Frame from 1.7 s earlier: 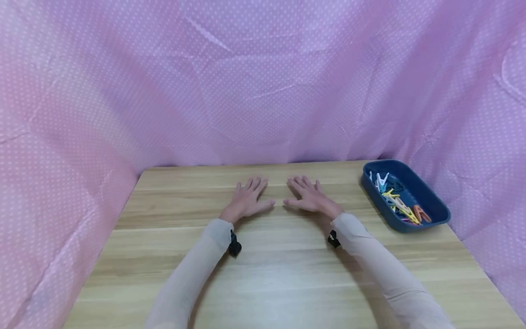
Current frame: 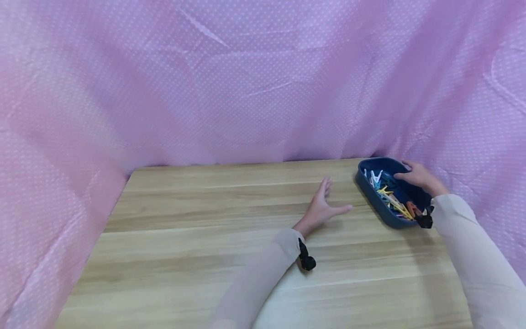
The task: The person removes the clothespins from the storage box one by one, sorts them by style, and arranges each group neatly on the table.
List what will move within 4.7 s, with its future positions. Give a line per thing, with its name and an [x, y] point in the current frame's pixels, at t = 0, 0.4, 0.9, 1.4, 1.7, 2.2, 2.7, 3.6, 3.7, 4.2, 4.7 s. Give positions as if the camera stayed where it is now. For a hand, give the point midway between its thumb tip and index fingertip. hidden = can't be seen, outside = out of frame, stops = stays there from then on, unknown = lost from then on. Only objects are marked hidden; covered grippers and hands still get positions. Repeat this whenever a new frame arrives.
dark blue storage box: [394, 193] [384, 194] [354, 193] [318, 191] [301, 191] [287, 190] stops
cream clothespin: [394, 201] [382, 203] [351, 203] [317, 201] [299, 201] [287, 200] stops
orange clothespin: [413, 209] [401, 212] [369, 210] [333, 209] [316, 210] [302, 209] stops
pale blue hooked clothespin: [367, 175] [355, 178] [327, 178] [294, 178] [278, 179] [267, 178] stops
left hand: [340, 190] [343, 191] [327, 186] [292, 183] [274, 182] [259, 183] [257, 182] [270, 195] stops
right hand: [401, 168] [395, 168] [370, 176] [340, 179] [323, 179] [309, 178] stops

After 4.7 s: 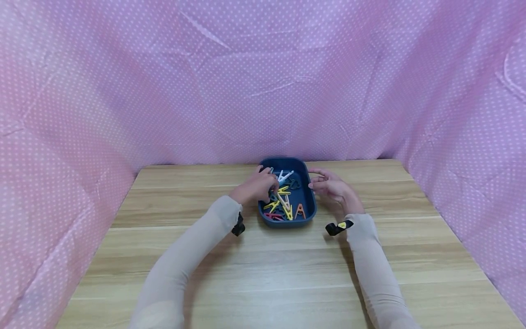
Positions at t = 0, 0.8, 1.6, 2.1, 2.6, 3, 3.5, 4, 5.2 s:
teal clothespin: hidden [274, 189] [243, 170] [238, 180] [242, 178] [241, 179] stops
left hand: [270, 200] [278, 192] [244, 169] [240, 179] [242, 179] [242, 179] [242, 179] [245, 174] [285, 196]

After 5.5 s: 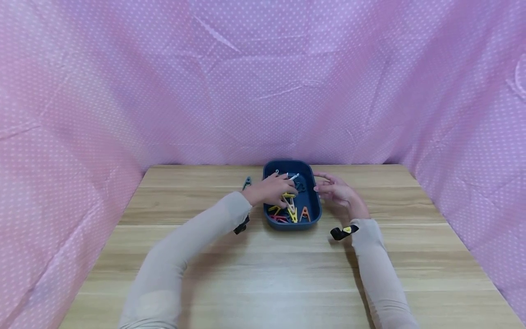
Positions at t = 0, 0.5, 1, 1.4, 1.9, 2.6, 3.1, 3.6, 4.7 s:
cream clothespin: [291, 206] [290, 206] [290, 205] [288, 205] [290, 200] [284, 179] [268, 171] [244, 168] [234, 181]
left hand: [291, 202] [289, 205] [286, 206] [286, 207] [287, 202] [279, 181] [262, 171] [238, 171] [231, 186]

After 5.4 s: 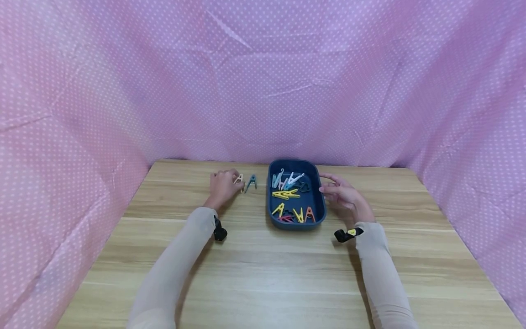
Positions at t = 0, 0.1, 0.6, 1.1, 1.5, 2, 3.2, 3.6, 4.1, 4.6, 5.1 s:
left hand: [238, 180] [239, 180] [239, 179] [240, 175] [253, 167] [276, 169] [310, 210] [309, 215] [309, 214] [309, 213] [305, 207]

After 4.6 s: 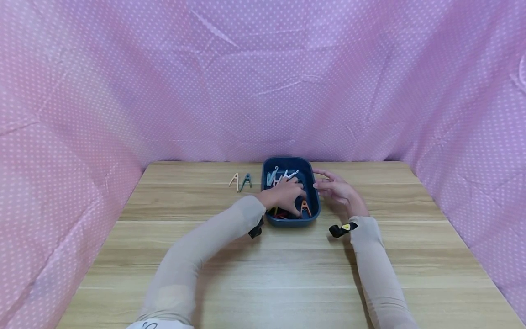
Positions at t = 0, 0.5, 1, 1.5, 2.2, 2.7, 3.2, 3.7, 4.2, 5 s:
orange clothespin: [304, 207] [300, 201] [297, 197] [293, 192] [276, 182] [248, 178] [226, 180] stops
left hand: [304, 209] [299, 204] [296, 199] [291, 195] [273, 184] [244, 179] [223, 180] [217, 181] [218, 183] [222, 183]

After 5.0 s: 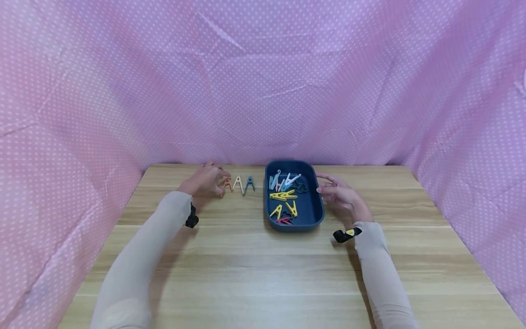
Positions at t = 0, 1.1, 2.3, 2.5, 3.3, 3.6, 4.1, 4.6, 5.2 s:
pale blue hooked clothespin: [274, 181] [274, 181] [274, 181] [274, 181] [274, 181] [275, 187] [276, 191] [274, 196] [274, 191]
left hand: [224, 186] [225, 184] [267, 169] [276, 171] [282, 178] [282, 179] [279, 183] [276, 189] [270, 188]

